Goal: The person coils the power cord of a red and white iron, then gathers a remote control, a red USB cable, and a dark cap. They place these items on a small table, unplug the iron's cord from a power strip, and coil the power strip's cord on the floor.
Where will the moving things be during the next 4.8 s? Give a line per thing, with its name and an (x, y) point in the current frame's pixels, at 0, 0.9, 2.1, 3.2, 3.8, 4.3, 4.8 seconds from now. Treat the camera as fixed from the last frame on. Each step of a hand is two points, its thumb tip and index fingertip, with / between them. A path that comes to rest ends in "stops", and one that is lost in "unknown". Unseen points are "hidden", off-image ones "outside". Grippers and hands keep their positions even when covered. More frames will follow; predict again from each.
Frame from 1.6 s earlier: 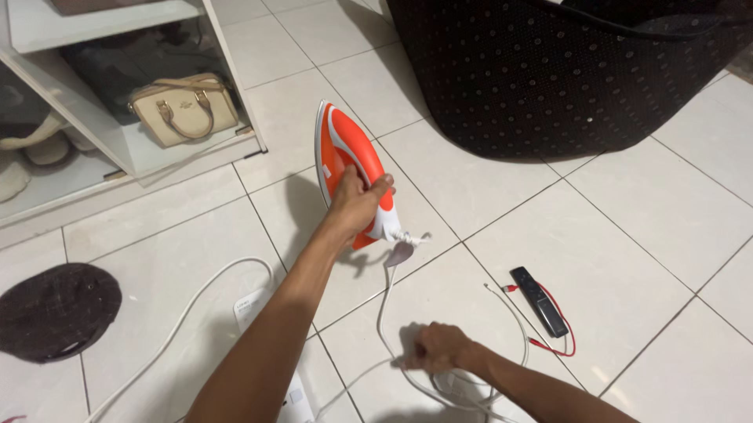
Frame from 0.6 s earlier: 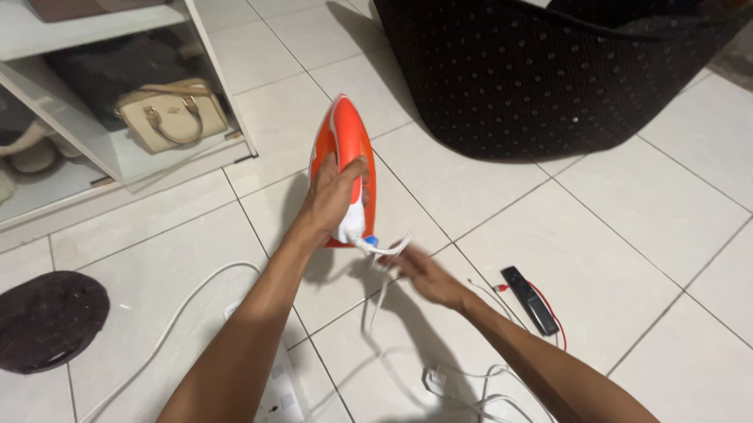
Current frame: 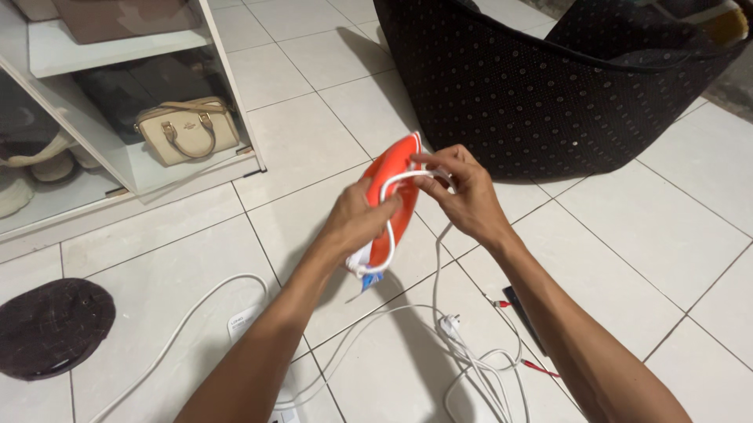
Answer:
red and white iron: (386, 206) (361, 174) (325, 129) (400, 193) (369, 145) (354, 198) (393, 213)
iron's white power cord: (438, 217) (462, 113) (391, 152) (410, 170) (373, 145) (376, 188) (408, 186)
left hand: (396, 199)/(387, 187) (393, 177)/(367, 172) (366, 140)/(338, 126) (433, 198)/(419, 174) (393, 151)/(368, 114) (376, 199)/(350, 150) (410, 170)/(408, 164)
right hand: (416, 184)/(415, 166) (475, 114)/(462, 104) (444, 201)/(439, 192) (447, 108)/(438, 98) (422, 235)/(413, 226) (488, 109)/(496, 82) (419, 157)/(433, 131)

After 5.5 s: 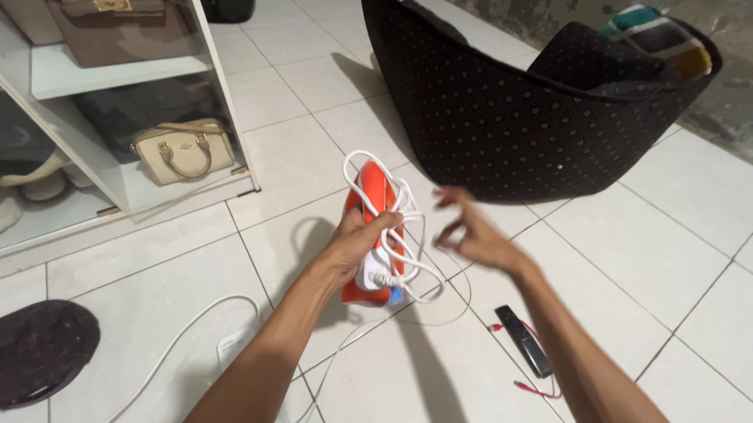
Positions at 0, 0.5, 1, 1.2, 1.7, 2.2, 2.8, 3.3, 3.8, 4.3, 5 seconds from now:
red and white iron: (373, 233) (383, 233) (345, 255) (340, 262) (335, 272) (332, 279) (317, 282) stops
iron's white power cord: (394, 229) (421, 244) (408, 270) (403, 278) (414, 296) (419, 301) (410, 267) (379, 244) (355, 254) (355, 266) (371, 238)
left hand: (402, 219)/(398, 201) (415, 229)/(398, 216) (374, 241)/(360, 241) (356, 252)/(348, 250) (350, 268)/(340, 263) (342, 267)/(332, 256) (358, 220)/(364, 223) (310, 191)/(320, 195) (346, 217)/(313, 210) (353, 221)/(357, 245) (352, 221)/(377, 243)
right hand: (431, 236)/(432, 191) (422, 234)/(419, 225) (444, 264)/(430, 261) (445, 271)/(427, 268) (453, 294)/(434, 278) (458, 298)/(449, 274) (438, 254)/(438, 236) (395, 266)/(393, 258) (351, 275)/(348, 278) (351, 294)/(356, 282) (368, 202)/(369, 184)

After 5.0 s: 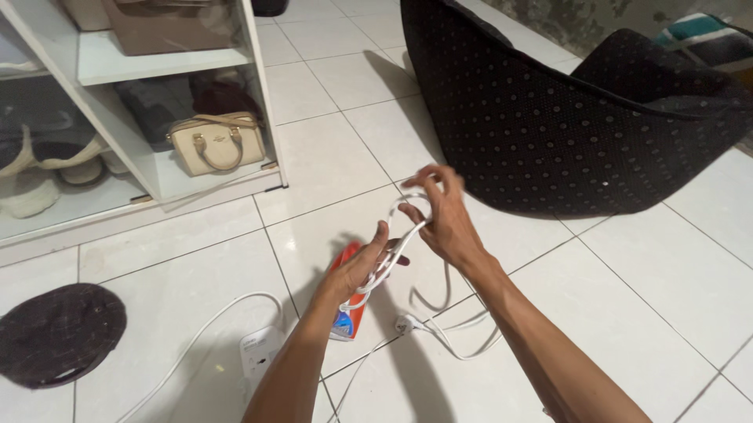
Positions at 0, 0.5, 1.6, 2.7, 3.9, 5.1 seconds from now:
iron's white power cord: (400, 244) (397, 245) (385, 246) (370, 234) (399, 239) (390, 254)
left hand: (382, 225)/(403, 249) (409, 256)/(409, 258) (405, 246)/(402, 239) (379, 218)/(374, 226) (426, 252)/(406, 241) (412, 258)/(419, 252)
right hand: (401, 208)/(403, 189) (412, 231)/(407, 211) (377, 221)/(369, 199) (401, 238)/(396, 230) (406, 189)/(399, 184) (433, 239)/(445, 193)

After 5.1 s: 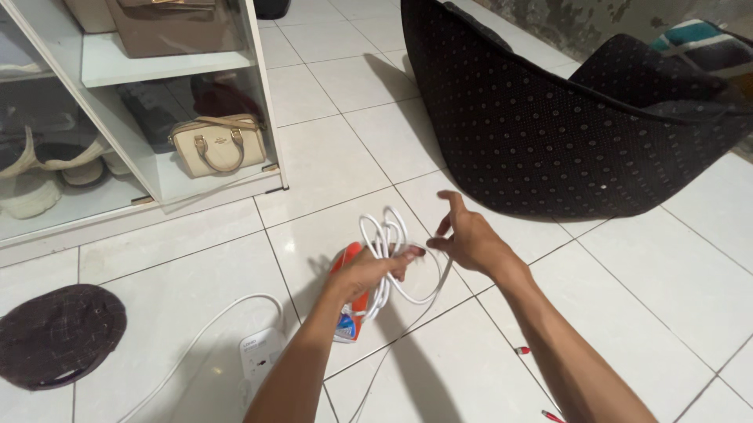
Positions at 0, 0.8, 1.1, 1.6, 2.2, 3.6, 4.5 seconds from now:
iron's white power cord: (388, 261) (398, 275) (404, 267) (378, 271) (361, 269) (378, 315) (374, 317)
left hand: (410, 265)/(417, 258) (413, 280)/(404, 280) (426, 297)/(382, 230) (398, 262)/(397, 265) (373, 242)/(379, 237) (374, 298)/(374, 296) (345, 287)/(343, 284)
right hand: (431, 246)/(442, 200) (388, 248)/(381, 232) (394, 234)/(387, 222) (431, 206)/(422, 208) (396, 265)/(371, 273) (383, 315)/(380, 313) (384, 319)/(371, 285)

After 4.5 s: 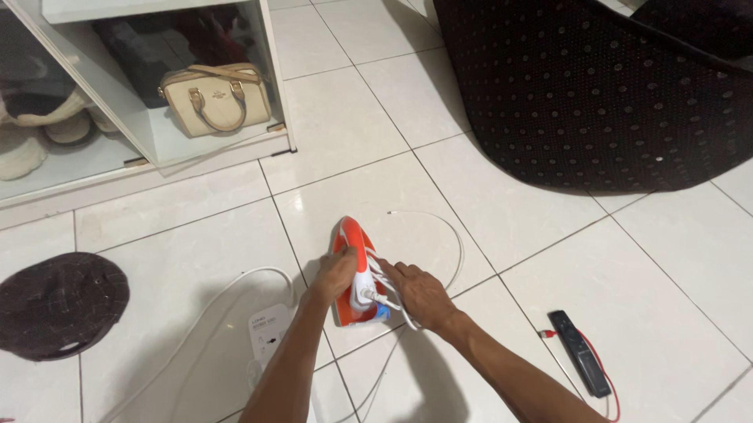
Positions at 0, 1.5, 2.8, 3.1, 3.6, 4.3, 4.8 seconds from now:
red and white iron: (356, 273) (357, 274) (353, 266) (350, 264) (386, 241) (483, 290) (496, 301)
iron's white power cord: (388, 288) (363, 277) (380, 270) (378, 265) (418, 253) (496, 317) (509, 329)
black remote control: (580, 354) (580, 354) (580, 354) (580, 354) (580, 354) (594, 325) (585, 327)
left hand: (357, 254)/(355, 250) (327, 278)/(330, 267) (362, 253)/(337, 252) (365, 246)/(344, 242) (402, 222)/(377, 219) (497, 285)/(478, 266) (508, 304)/(490, 279)
right hand: (398, 290)/(385, 254) (388, 289)/(373, 262) (421, 264)/(417, 249) (436, 270)/(430, 258) (534, 273)/(536, 262) (549, 343)/(575, 323) (551, 346)/(571, 336)

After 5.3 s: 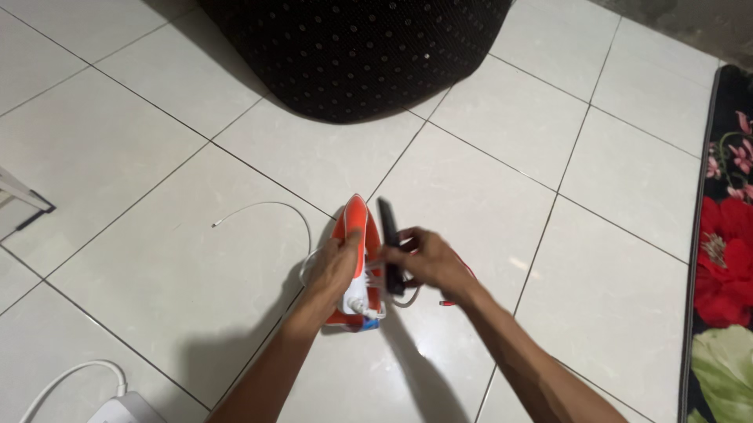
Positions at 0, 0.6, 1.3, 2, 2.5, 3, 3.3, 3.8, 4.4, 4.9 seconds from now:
red and white iron: (354, 264) (354, 264) (361, 267) (357, 266) (343, 264) (321, 269) (293, 275) (118, 390) outside outside
iron's white power cord: (382, 280) (320, 265) (394, 281) (393, 276) (391, 275) (371, 284) (344, 288) (207, 361) outside outside
black remote control: (391, 247) (362, 264) (371, 265) (361, 263) (345, 268) (310, 280) (272, 295) outside outside outside
short red USB cable: (465, 276) (465, 276) (455, 259) (448, 248) (372, 236) (340, 262) (313, 277) outside outside outside
left hand: (364, 233)/(351, 245) (361, 236)/(365, 250) (367, 236)/(362, 243) (361, 236)/(353, 245) (345, 233)/(355, 234) (297, 227)/(316, 206) (274, 232)/(291, 222) (57, 338)/(111, 305) outside outside
right hand: (381, 249)/(397, 245) (354, 276)/(374, 254) (454, 251)/(461, 246) (452, 242)/(453, 243) (373, 216)/(373, 213) (327, 247)/(324, 244) (295, 254)/(292, 251) (80, 374)/(89, 368) outside outside

